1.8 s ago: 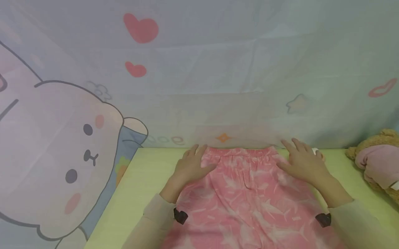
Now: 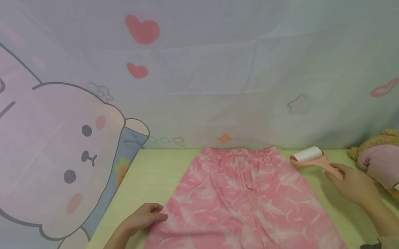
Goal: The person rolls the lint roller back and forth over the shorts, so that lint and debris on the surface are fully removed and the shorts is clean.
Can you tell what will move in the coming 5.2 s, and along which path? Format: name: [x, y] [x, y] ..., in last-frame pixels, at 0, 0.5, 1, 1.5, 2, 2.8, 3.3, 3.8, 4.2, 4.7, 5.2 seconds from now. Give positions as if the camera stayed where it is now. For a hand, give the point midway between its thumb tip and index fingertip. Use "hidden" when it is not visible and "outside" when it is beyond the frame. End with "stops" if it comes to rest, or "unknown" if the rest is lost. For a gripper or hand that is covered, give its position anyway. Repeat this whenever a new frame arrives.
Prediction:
pink-handled lint roller: [315, 160] [290, 157] [246, 172] [209, 198] [185, 218] [178, 222] [191, 223] [218, 225] [242, 226] [261, 227] [250, 226]
right hand: [318, 165] [295, 162] [254, 175] [219, 196] [195, 213] [188, 217] [202, 217] [227, 219] [250, 221] [269, 225] [259, 222]

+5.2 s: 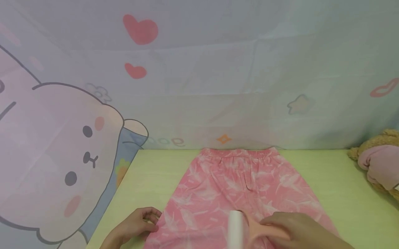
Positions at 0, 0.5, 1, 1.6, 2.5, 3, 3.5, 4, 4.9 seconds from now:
pink-handled lint roller: [251, 229] [226, 224] [197, 222] [180, 223] [185, 199] [187, 189] [189, 189] [203, 190] [241, 192]
right hand: [259, 224] [234, 219] [207, 214] [190, 216] [194, 194] [196, 184] [198, 185] [210, 186] [247, 189]

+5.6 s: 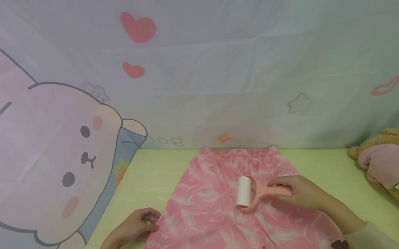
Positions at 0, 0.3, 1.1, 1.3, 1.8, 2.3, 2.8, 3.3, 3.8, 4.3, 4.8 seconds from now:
pink-handled lint roller: [257, 192] [247, 191] [216, 190] [208, 190] [193, 191] [186, 191] [194, 175] [201, 163] [204, 163] [215, 164] [230, 164]
right hand: [263, 188] [253, 189] [224, 186] [216, 186] [202, 187] [195, 187] [203, 173] [208, 160] [209, 160] [220, 162] [235, 161]

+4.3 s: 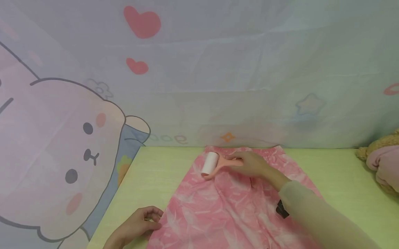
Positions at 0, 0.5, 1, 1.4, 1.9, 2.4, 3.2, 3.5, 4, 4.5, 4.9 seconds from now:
pink-handled lint roller: [218, 163] [234, 163] [251, 165] [257, 166] [247, 167] [231, 165] [210, 162] [211, 160] [235, 157] [256, 160] [263, 163]
right hand: [223, 161] [239, 161] [256, 163] [263, 164] [253, 165] [239, 162] [214, 158] [217, 157] [241, 155] [261, 158] [270, 161]

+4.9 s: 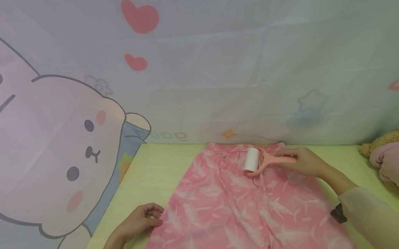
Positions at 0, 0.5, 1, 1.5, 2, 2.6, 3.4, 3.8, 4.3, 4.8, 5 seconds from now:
pink-handled lint roller: [264, 160] [273, 162] [284, 162] [296, 163] [309, 163] [298, 163] [272, 161] [266, 161] [269, 164] [267, 180] [267, 183]
right hand: [270, 158] [280, 161] [289, 160] [302, 160] [314, 160] [304, 161] [279, 160] [273, 160] [277, 163] [275, 178] [275, 180]

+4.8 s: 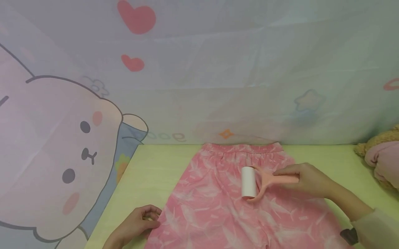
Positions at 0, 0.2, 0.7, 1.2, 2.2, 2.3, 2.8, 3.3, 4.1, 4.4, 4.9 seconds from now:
pink-handled lint roller: [263, 181] [263, 183] [273, 185] [288, 184] [326, 187] [327, 187] [306, 185] [283, 183] [263, 180] [261, 180] [268, 183]
right hand: [271, 178] [270, 180] [278, 182] [295, 182] [332, 181] [333, 181] [313, 182] [290, 180] [270, 178] [269, 178] [277, 182]

